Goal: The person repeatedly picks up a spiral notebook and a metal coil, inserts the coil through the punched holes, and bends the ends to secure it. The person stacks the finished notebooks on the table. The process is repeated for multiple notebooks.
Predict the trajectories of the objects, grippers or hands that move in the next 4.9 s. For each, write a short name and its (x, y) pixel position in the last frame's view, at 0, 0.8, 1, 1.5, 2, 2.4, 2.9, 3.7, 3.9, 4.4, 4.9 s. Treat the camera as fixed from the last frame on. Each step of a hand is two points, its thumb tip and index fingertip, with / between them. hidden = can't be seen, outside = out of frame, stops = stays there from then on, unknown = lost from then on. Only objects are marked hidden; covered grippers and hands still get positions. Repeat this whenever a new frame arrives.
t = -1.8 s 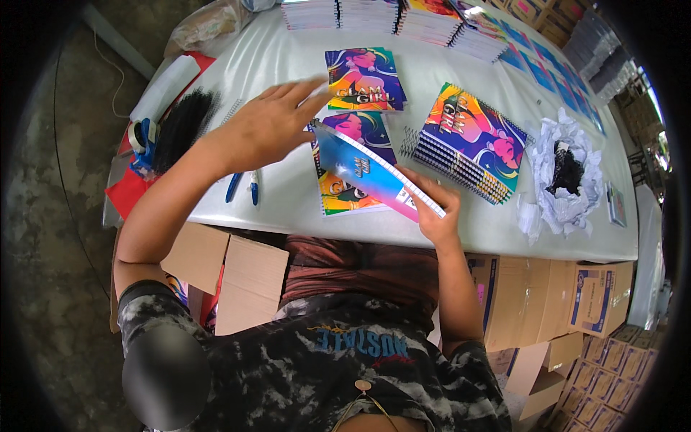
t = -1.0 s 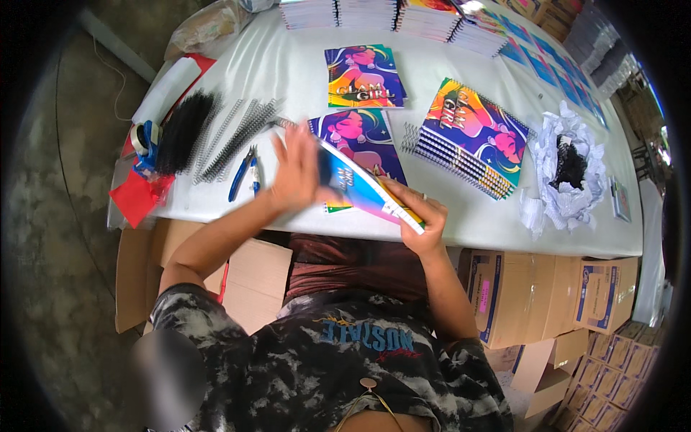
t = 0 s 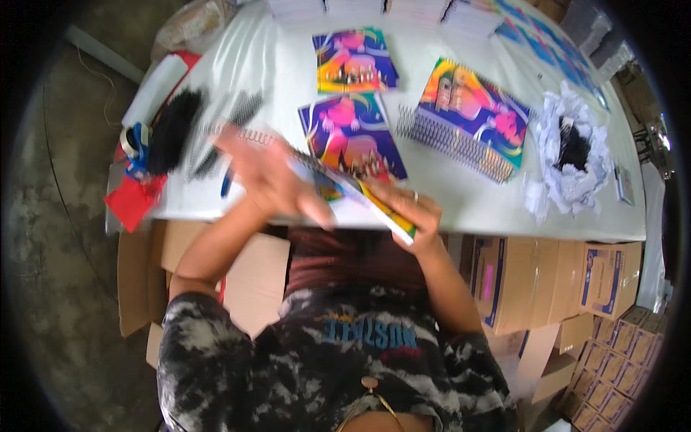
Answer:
Glam Girl notebook: (351, 194) (331, 161) (336, 185) (344, 202) (338, 162) (364, 206) (409, 128) (474, 106) stops
Glam Girl notebook: (352, 140) (352, 140) (352, 140) (352, 140) (352, 140) (352, 140) (352, 140) (357, 146) (373, 176) (372, 160) (365, 148)
black spiral coil: (270, 143) (296, 129) (334, 178) (355, 209) (332, 145) (403, 138) (434, 135) (463, 133) stops
left hand: (348, 239)/(325, 177) (352, 243)/(345, 182) (356, 216)/(318, 133) (375, 226)/(320, 95) (383, 259)/(348, 182) (339, 133)/(349, 130) (368, 76)/(326, 23) (318, 104)/(310, 87) (319, 147)/(314, 118) (325, 167)/(331, 150) (243, 118)/(233, 122)
right hand: (375, 207)/(374, 185) (372, 201)/(362, 171) (358, 213)/(347, 177) (359, 213)/(340, 178) (347, 216)/(353, 154) (369, 144)/(373, 140) (474, 108)/(505, 94) (352, 227)/(350, 185) (360, 222)/(347, 210) (405, 173)/(412, 144) (408, 159)/(408, 135)

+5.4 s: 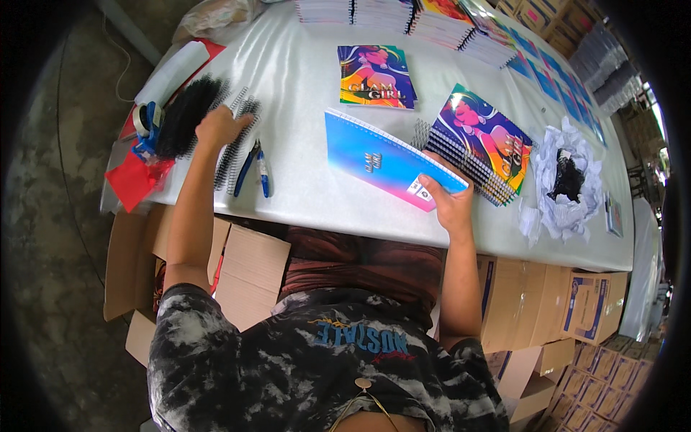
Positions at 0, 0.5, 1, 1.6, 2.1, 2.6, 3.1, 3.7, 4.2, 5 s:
Glam Girl notebook: (389, 160) (389, 159) (390, 157) (393, 163) (391, 165) (372, 192) (374, 200) (376, 199) (375, 191) (353, 176)
black spiral coil: hidden (220, 90) (329, 105) (339, 109) (342, 112) (326, 140) (315, 139) (318, 132) (340, 137) (363, 163)
left hand: (244, 118)/(227, 117) (226, 81)/(227, 82) (325, 104)/(317, 114) (336, 103)/(330, 115) (336, 118)/(343, 97) (329, 147)/(256, 76) (344, 237)/(329, 163) (350, 250)/(349, 175) (372, 242)/(374, 168) (372, 248)/(378, 178)
right hand: (421, 178)/(422, 156) (422, 176)/(426, 153) (421, 176)/(422, 155) (428, 179)/(425, 162) (422, 189)/(418, 169) (402, 215)/(401, 193) (396, 219)/(398, 197) (394, 219)/(398, 198) (385, 210)/(386, 186) (355, 192)/(349, 157)

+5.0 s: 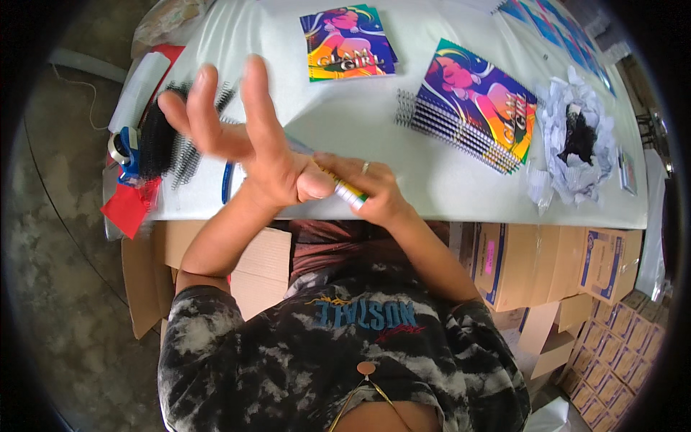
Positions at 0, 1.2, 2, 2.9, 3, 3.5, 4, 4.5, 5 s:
Glam Girl notebook: (329, 178) (319, 238) (487, 99) (480, 94) stops
Glam Girl notebook: (345, 43) (345, 43) (345, 43) (361, 139) (373, 142) (381, 144) (376, 140) stops
black spiral coil: (329, 176) (348, 216) (506, 71) (495, 66) stops
black spiral coil: hidden hidden hidden hidden hidden (217, 115) (279, 119) (239, 153) (219, 107)
left hand: (365, 243)/(357, 175) (327, 195)/(323, 190) (427, 70)/(418, 77) (208, 121)/(203, 109) (214, 114)/(204, 110) (226, 126)/(232, 93) (277, 119)/(276, 131) (264, 90)/(267, 119) (288, 120)/(284, 99)
right hand: (339, 186)/(323, 155) (337, 211)/(348, 199) (519, 144)/(524, 135) (402, 165)/(401, 157) (409, 165)/(409, 157) (413, 165)/(413, 141) (407, 163)/(401, 144) (406, 166)/(396, 149) (406, 169)/(402, 150)

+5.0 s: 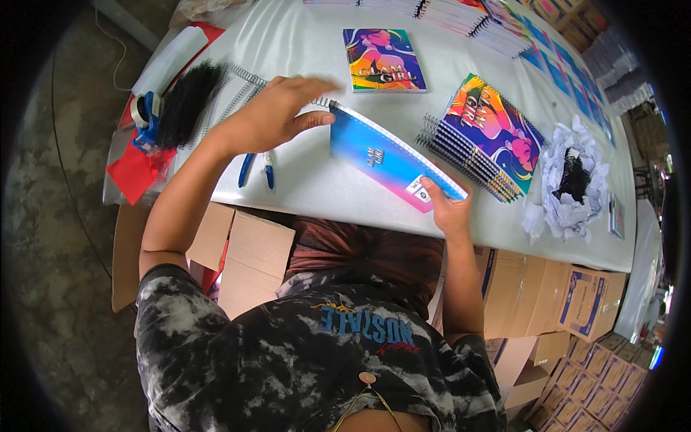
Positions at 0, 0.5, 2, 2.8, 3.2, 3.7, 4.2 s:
Glam Girl notebook: (389, 157) (386, 162) (370, 188) (380, 184) (362, 169) (353, 188) (350, 167)
black spiral coil: (270, 85) (259, 82) (295, 127) (294, 114) (331, 125) (366, 183) (333, 141)
left hand: (331, 114)/(332, 93) (330, 113)/(334, 97) (346, 237)/(348, 161) (376, 144)/(348, 136) (361, 247)/(383, 182) (372, 197)/(324, 97) (368, 241)/(380, 179)
right hand: (423, 180)/(421, 163) (420, 186)/(416, 169) (397, 207)/(395, 187) (403, 182)/(404, 160) (397, 201)/(394, 177) (381, 204)/(376, 179) (385, 205)/(385, 175)

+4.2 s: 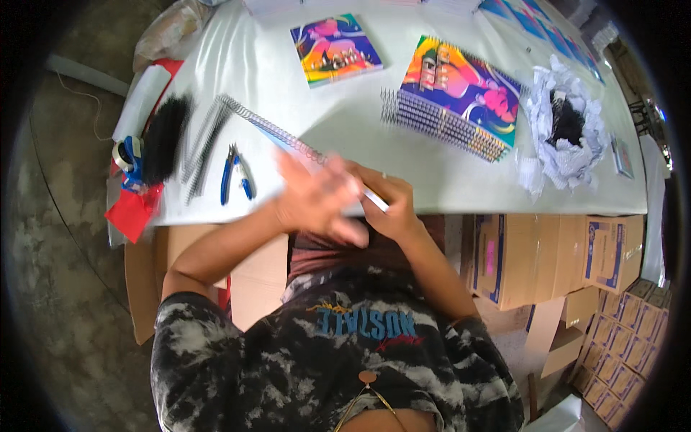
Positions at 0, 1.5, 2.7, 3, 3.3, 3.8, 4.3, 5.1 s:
Glam Girl notebook: (318, 162) (332, 186) (464, 90) (463, 84) stops
Glam Girl notebook: (336, 49) (336, 49) (336, 49) (330, 62) (334, 46) (338, 44) (337, 43) (324, 37)
black spiral coil: (292, 140) (368, 156) (450, 113) stops
left hand: (354, 232)/(343, 166) (315, 149)/(320, 139) (370, 59)/(370, 45) (315, 92)/(326, 83) (331, 73)/(329, 55) (324, 74)/(329, 60) (327, 67)/(325, 57) (304, 56)/(308, 57)
right hand: (358, 192)/(346, 162) (335, 160)/(345, 148) (504, 139)/(530, 135) (414, 153)/(445, 118) (357, 162)/(359, 130) (355, 169)/(351, 149) (356, 158)/(352, 136) (357, 42)/(379, 39)

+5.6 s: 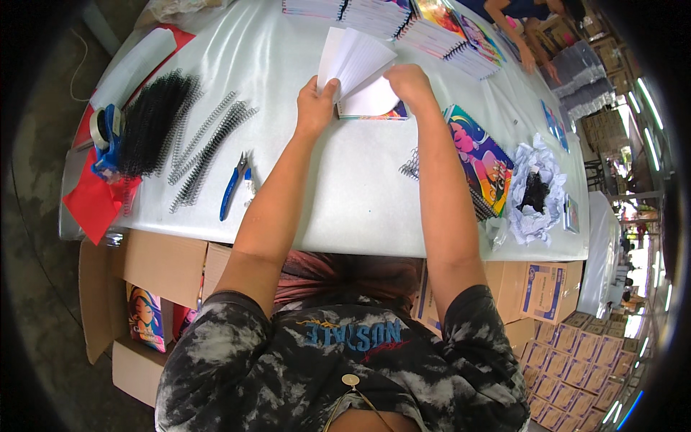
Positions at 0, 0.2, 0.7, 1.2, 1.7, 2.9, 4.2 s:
Glam Girl notebook: (354, 65) (355, 63) (351, 69) (374, 196) (387, 197) (389, 195) (386, 204)
black spiral coil: hidden hidden hidden hidden (208, 134) (321, 151) (331, 153)
left hand: (334, 81)/(333, 80) (337, 84)/(332, 82) (309, 94)/(288, 63) (328, 195)/(323, 169) (231, 124)/(212, 113) (326, 146)/(311, 169) (322, 162)/(327, 149)
right hand: (387, 70)/(387, 68) (387, 68)/(382, 64) (367, 87)/(365, 79) (396, 216)/(395, 206) (412, 207)/(414, 186) (413, 210)/(415, 194) (409, 220)/(408, 202)

